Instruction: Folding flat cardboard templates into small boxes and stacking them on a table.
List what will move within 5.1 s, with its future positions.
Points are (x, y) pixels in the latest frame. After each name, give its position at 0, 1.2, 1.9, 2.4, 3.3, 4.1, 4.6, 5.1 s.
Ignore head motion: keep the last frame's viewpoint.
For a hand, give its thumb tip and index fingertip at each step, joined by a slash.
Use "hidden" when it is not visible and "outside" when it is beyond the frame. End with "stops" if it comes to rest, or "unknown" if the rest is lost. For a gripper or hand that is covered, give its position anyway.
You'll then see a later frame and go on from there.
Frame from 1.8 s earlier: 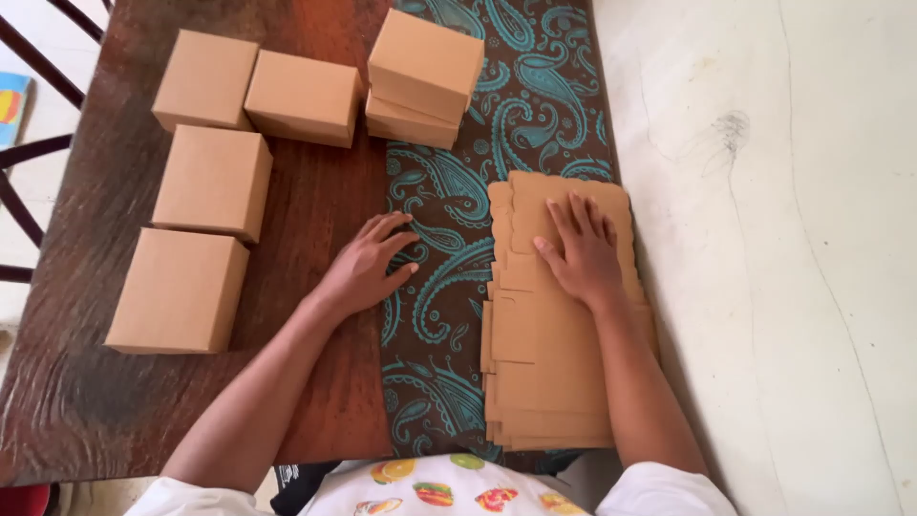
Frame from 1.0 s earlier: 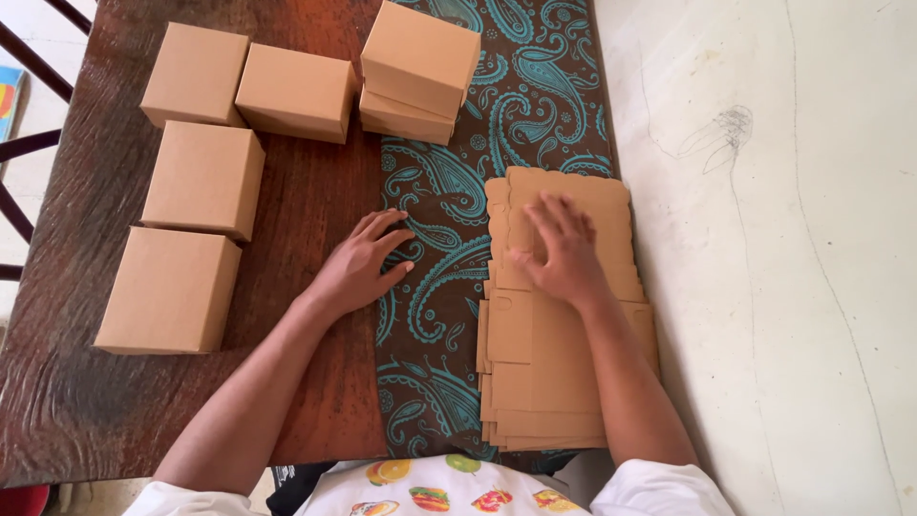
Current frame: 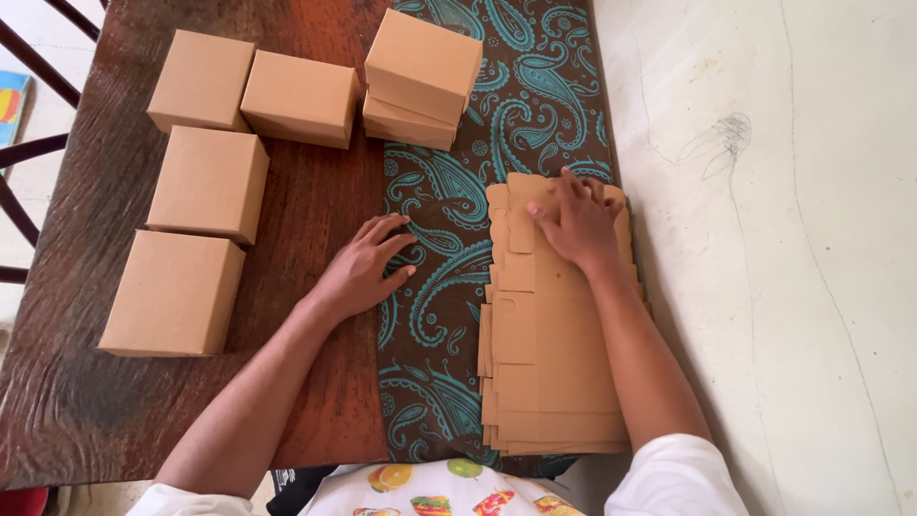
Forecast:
flat brown cardboard box template: (569, 304) (566, 303) (565, 304) (566, 304) (585, 298) (725, 285) (493, 256) (448, 277)
left hand: (412, 268)/(413, 241) (412, 267)/(413, 241) (411, 266)/(413, 241) (412, 267)/(413, 240) (483, 317)/(496, 288) (491, 320)/(502, 293) (274, 277)/(403, 285) (369, 332)/(372, 277)
right hand: (532, 206)/(550, 192) (526, 201)/(532, 169) (505, 216)/(514, 173) (523, 206)/(516, 172) (596, 201)/(590, 198) (904, 302)/(909, 300) (598, 147)/(587, 132) (499, 193)/(492, 187)

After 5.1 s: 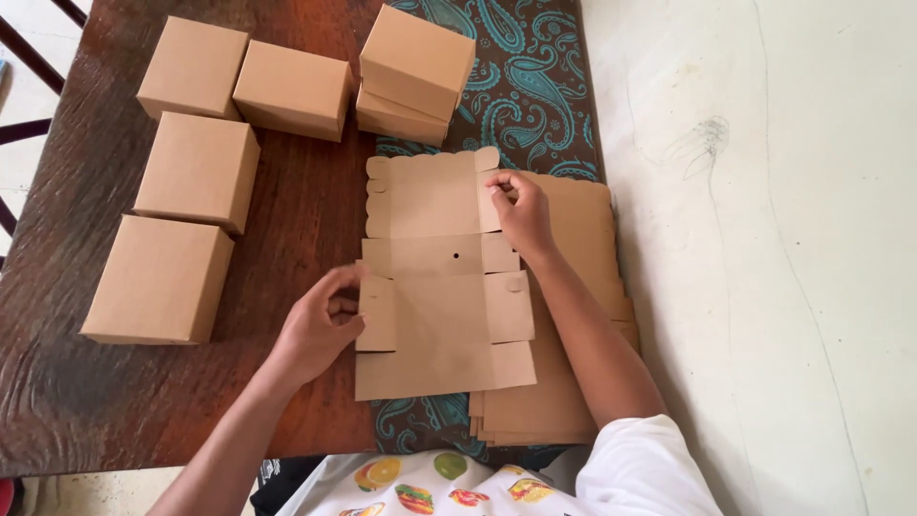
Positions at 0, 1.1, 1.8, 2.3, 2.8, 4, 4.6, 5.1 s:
flat brown cardboard box template: (441, 272) (432, 276) (429, 276) (430, 276) (426, 258) (421, 274) stops
left hand: (362, 325)/(367, 270) (437, 218)/(429, 168) (422, 238)/(407, 185) (406, 239)/(403, 183) (453, 281)/(445, 234) (445, 325)/(426, 303) (452, 313)/(426, 306) (451, 316)/(421, 312)
right hand: (493, 191)/(485, 184) (444, 189)/(440, 173) (441, 213)/(433, 189) (466, 208)/(469, 184) (474, 167)/(468, 171) (397, 243)/(389, 222) (457, 240)/(450, 219) (473, 243)/(471, 223)

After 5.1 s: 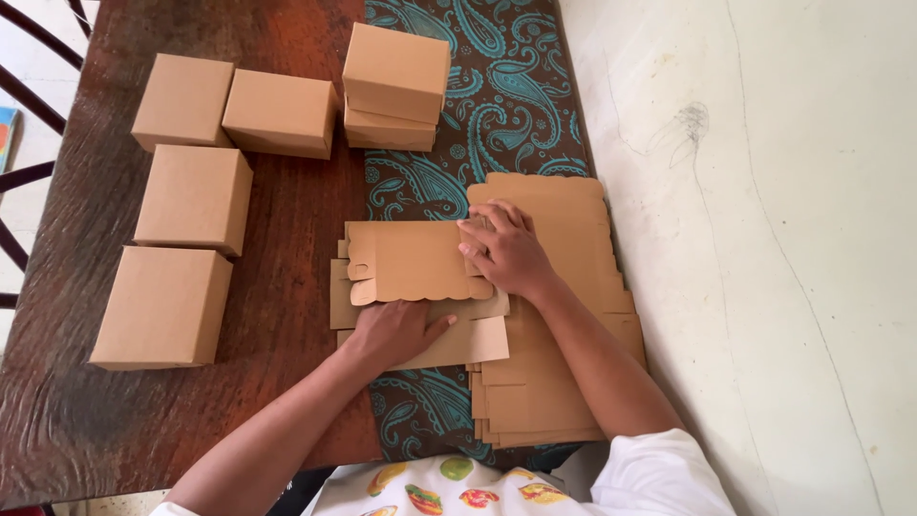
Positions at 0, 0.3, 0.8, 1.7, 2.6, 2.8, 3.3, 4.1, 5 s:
flat brown cardboard box template: (420, 281) (420, 281) (421, 284) (418, 250) (417, 240) (415, 238) (415, 236) (416, 236) (410, 226)
left hand: (447, 320)/(419, 319) (447, 322)/(419, 315) (433, 297)/(421, 267) (414, 317)/(425, 280) (394, 309)/(399, 271) (406, 311)/(409, 273) (409, 322)/(408, 278) (399, 329)/(403, 273) (330, 251)/(342, 199)
right hand: (464, 247)/(461, 227) (464, 240)/(464, 228) (496, 212)/(483, 192) (451, 381)/(417, 292) (454, 289)/(452, 264) (449, 292)/(449, 267) (429, 319)/(432, 280) (457, 321)/(446, 274) (476, 265)/(476, 245)

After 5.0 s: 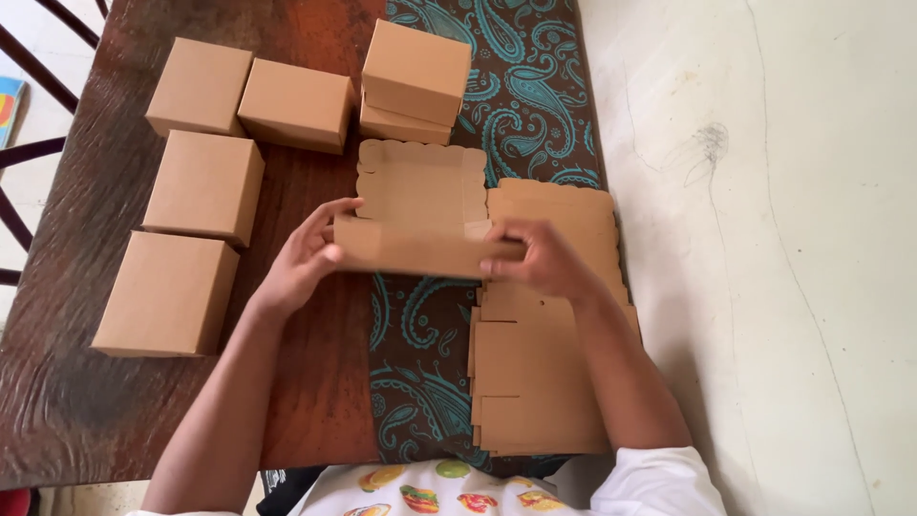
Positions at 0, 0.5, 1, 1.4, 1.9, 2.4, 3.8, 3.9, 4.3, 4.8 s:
flat brown cardboard box template: (421, 229) (421, 211) (422, 209) (421, 210) (424, 202) (426, 228) (425, 297) stops
left hand: (340, 250)/(354, 198) (377, 223)/(349, 172) (382, 235)/(363, 167) (383, 234)/(365, 166) (361, 214)/(326, 151) (255, 209)/(305, 212) (402, 205)/(388, 172) (400, 207)/(388, 167) (388, 198)/(381, 162) (403, 197)/(389, 179)
right hand: (485, 273)/(486, 252) (423, 232)/(418, 183) (403, 258)/(410, 210) (459, 258)/(468, 212) (490, 211)/(516, 156) (514, 272)/(510, 255) (468, 190)/(472, 170) (464, 192)/(467, 175) (466, 188)/(476, 163) (474, 190)/(480, 167)

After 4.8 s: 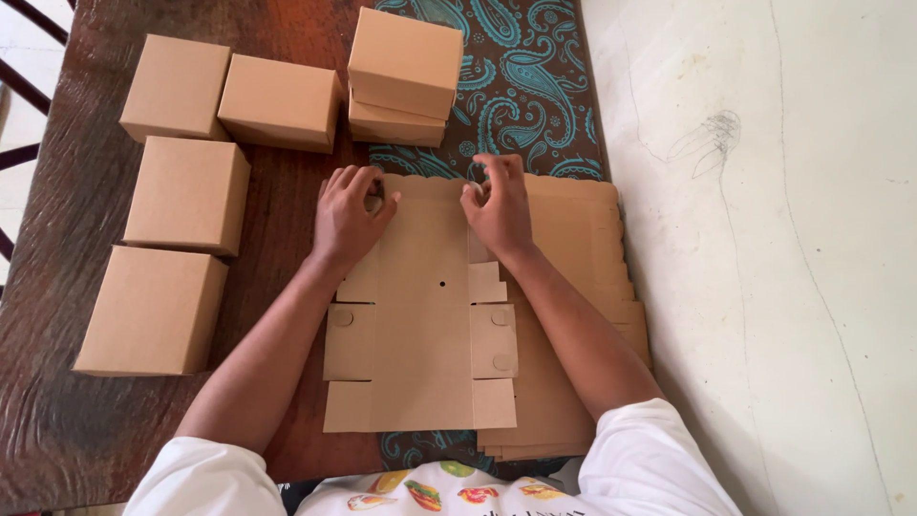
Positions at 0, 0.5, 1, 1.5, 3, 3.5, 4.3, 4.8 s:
flat brown cardboard box template: (423, 300) (423, 300) (421, 300) (414, 285) (416, 265) (416, 265) (413, 274) (425, 248)
left hand: (396, 197)/(380, 179) (384, 199)/(391, 198) (383, 200)/(380, 188) (377, 184)/(352, 168) (377, 206)/(382, 195) (375, 204)/(373, 185) (383, 243)/(385, 169) (373, 230)/(358, 172)
right hand: (470, 187)/(476, 163) (460, 196)/(445, 190) (461, 206)/(483, 179) (465, 218)/(484, 193) (451, 203)/(452, 188) (456, 185)/(456, 181) (439, 249)/(439, 182) (472, 217)/(479, 167)

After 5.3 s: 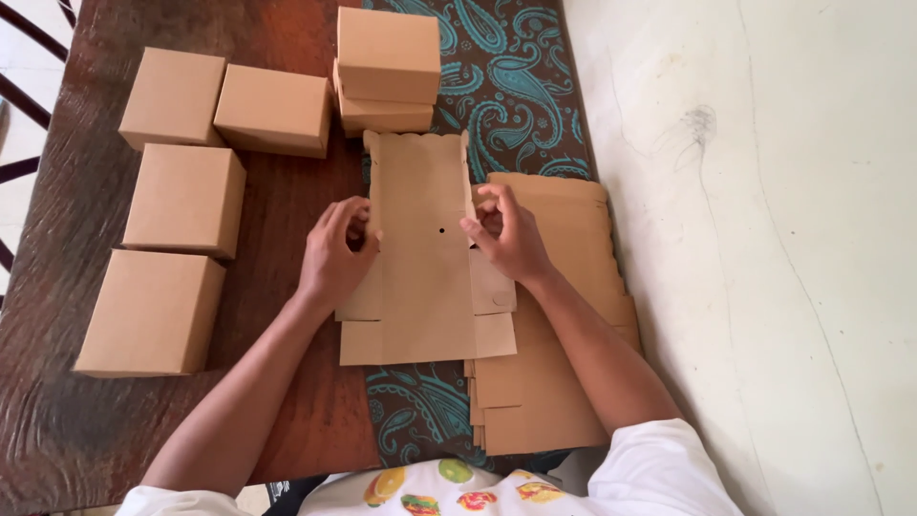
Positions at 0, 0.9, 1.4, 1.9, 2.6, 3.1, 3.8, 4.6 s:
left hand: (373, 236)/(365, 204) (399, 256)/(397, 244) (394, 254)/(391, 231) (350, 236)/(361, 220) (372, 256)/(389, 249) (336, 285)/(368, 264) (360, 268)/(368, 229) (372, 271)/(373, 257)
right hand: (464, 221)/(480, 194) (446, 258)/(446, 221) (478, 236)/(481, 225) (490, 240)/(483, 237) (492, 232)/(482, 212) (498, 261)/(497, 233) (499, 260)/(496, 218) (462, 296)/(457, 290)

